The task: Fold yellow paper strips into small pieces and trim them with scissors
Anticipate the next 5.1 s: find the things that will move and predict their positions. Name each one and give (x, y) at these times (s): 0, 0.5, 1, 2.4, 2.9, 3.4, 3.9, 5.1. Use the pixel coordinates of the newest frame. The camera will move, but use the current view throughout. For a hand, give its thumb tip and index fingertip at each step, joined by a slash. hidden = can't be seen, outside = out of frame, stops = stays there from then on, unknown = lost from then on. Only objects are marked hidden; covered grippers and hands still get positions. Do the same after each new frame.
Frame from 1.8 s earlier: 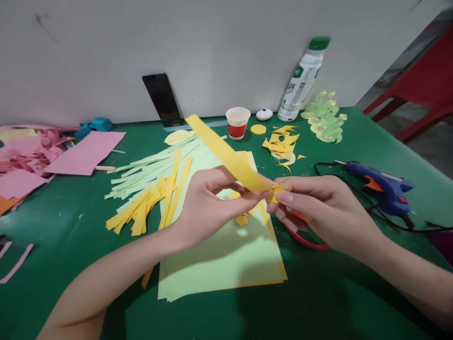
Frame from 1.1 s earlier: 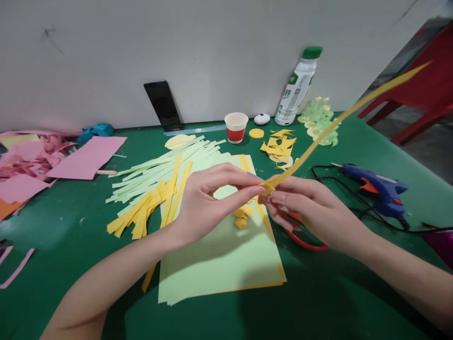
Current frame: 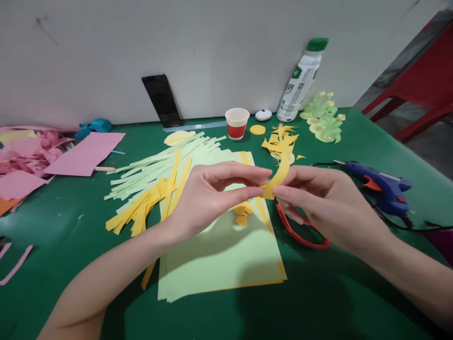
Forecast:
yellow paper strip: (280, 174) (281, 173) (311, 181) (227, 183) (226, 183) (229, 181) (243, 163) (315, 158)
left hand: (266, 193)/(275, 179) (271, 194)/(274, 199) (268, 192)/(268, 189) (267, 188)/(267, 188) (269, 193)/(269, 193) (272, 193)/(270, 196) (269, 196)/(269, 193) (268, 191)/(268, 188)
right hand: (267, 193)/(279, 203) (269, 194)/(285, 203) (273, 189)/(264, 196) (273, 181)/(278, 193) (278, 201)/(274, 197) (278, 204)/(279, 201) (271, 194)/(284, 216) (266, 193)/(273, 205)

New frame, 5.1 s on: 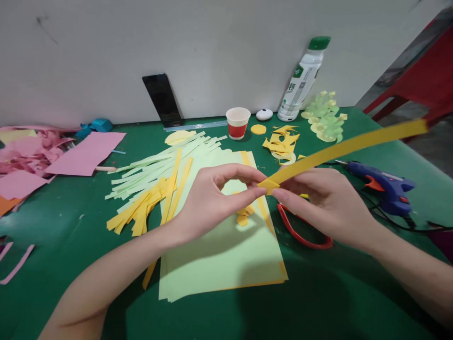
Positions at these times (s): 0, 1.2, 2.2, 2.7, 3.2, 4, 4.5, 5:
yellow paper strip: (319, 158) (318, 170) (279, 166) (248, 178) (247, 181) (249, 183) (314, 231) (300, 181)
left hand: (270, 191)/(270, 188) (266, 195)/(262, 227) (270, 189)/(274, 192) (275, 191)/(275, 189) (269, 187)/(269, 191) (270, 195)/(269, 196) (273, 200)/(291, 202) (268, 193)/(278, 196)
right hand: (268, 193)/(275, 205) (271, 199)/(271, 211) (274, 187)/(273, 203) (279, 184)/(281, 196) (277, 191)/(278, 205) (271, 200)/(280, 229) (281, 202)/(313, 239) (280, 194)/(271, 208)

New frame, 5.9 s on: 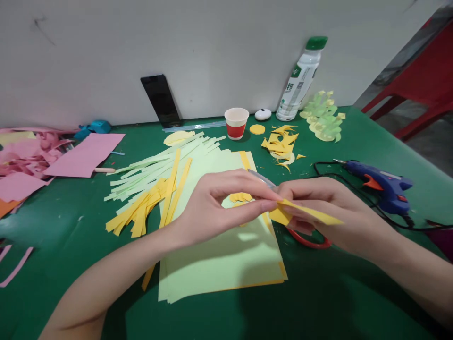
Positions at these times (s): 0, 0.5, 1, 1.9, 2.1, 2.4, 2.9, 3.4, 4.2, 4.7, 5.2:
yellow paper strip: (294, 210) (295, 215) (282, 197) (275, 197) (277, 208) (281, 213) (279, 191) (279, 189) (277, 193) (273, 202) (241, 242)
left hand: (276, 207)/(287, 211) (275, 211)/(277, 203) (281, 211)/(282, 219) (278, 206)/(282, 207) (274, 208)/(297, 204) (267, 213)/(290, 214) (271, 199)/(286, 203) (273, 199)/(284, 204) (260, 177)/(268, 203) (269, 202)/(267, 227) (248, 248)/(242, 270)
right hand: (276, 205)/(294, 228) (277, 203)/(283, 224) (289, 210)/(329, 236) (272, 213)/(283, 244) (276, 212)/(290, 248) (280, 208)/(310, 240) (277, 200)/(280, 220) (281, 195)/(292, 219) (276, 194)/(285, 221) (268, 205)/(286, 229) (242, 247)/(248, 268)

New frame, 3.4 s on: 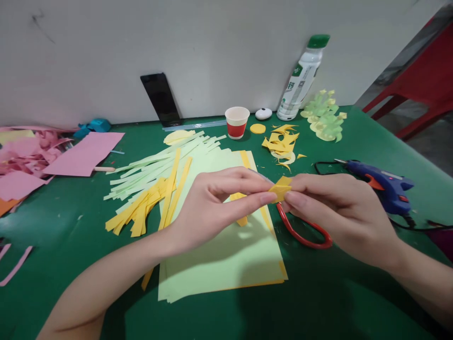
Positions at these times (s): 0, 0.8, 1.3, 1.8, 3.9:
yellow paper strip: (280, 189) (279, 192) (274, 202) (242, 242) (235, 207)
scissors with red and yellow handles: (285, 211) (285, 211) (285, 211) (285, 211) (273, 234)
left hand: (275, 199)/(285, 204) (261, 176)/(269, 203) (270, 202)/(267, 227) (248, 248)/(242, 270) (239, 210)/(225, 246)
right hand: (283, 195)/(294, 220) (277, 194)/(286, 222) (269, 205)/(287, 229) (242, 247)/(248, 268) (263, 234)/(255, 264)

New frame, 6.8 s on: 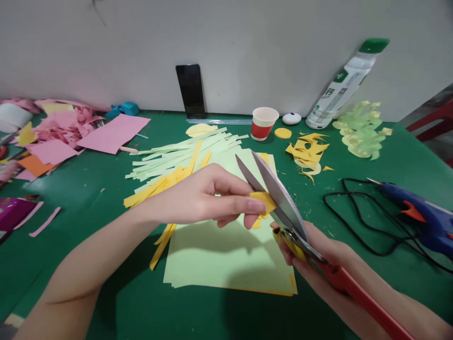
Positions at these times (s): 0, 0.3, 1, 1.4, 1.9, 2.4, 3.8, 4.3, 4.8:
yellow paper strip: (264, 202) (265, 203) (296, 230) (297, 227) (295, 222) (306, 229) (311, 226) (312, 228) (307, 230)
scissors with red and yellow handles: hidden (304, 236) (319, 181) stops
left hand: (266, 208)/(244, 234) (267, 209)/(244, 235) (277, 227)/(290, 204) (274, 201)/(296, 187) (293, 219)/(271, 250) (308, 227)/(292, 247) (308, 234)/(299, 238) (304, 224)/(298, 242) (302, 240)/(289, 246)

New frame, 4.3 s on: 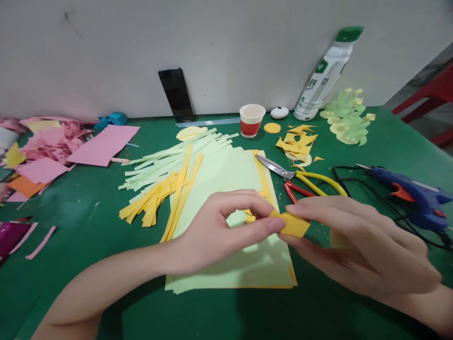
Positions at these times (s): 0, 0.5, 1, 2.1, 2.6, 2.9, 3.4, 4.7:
yellow paper strip: (292, 225) (288, 227) (282, 231) (286, 221) (293, 222) (291, 222) (268, 214) (262, 206)
left hand: (286, 221)/(282, 239) (285, 237)/(274, 244) (289, 241)/(266, 246) (279, 217)/(267, 231) (272, 210)/(276, 234) (284, 223)/(279, 235) (266, 213)/(256, 228) (186, 160)/(177, 167)
right hand: (290, 218)/(289, 227) (287, 229)/(270, 225) (283, 237)/(263, 227) (275, 225)/(288, 221) (273, 223)/(300, 226) (277, 223)/(296, 227) (269, 208)/(276, 228) (259, 200)/(275, 214)

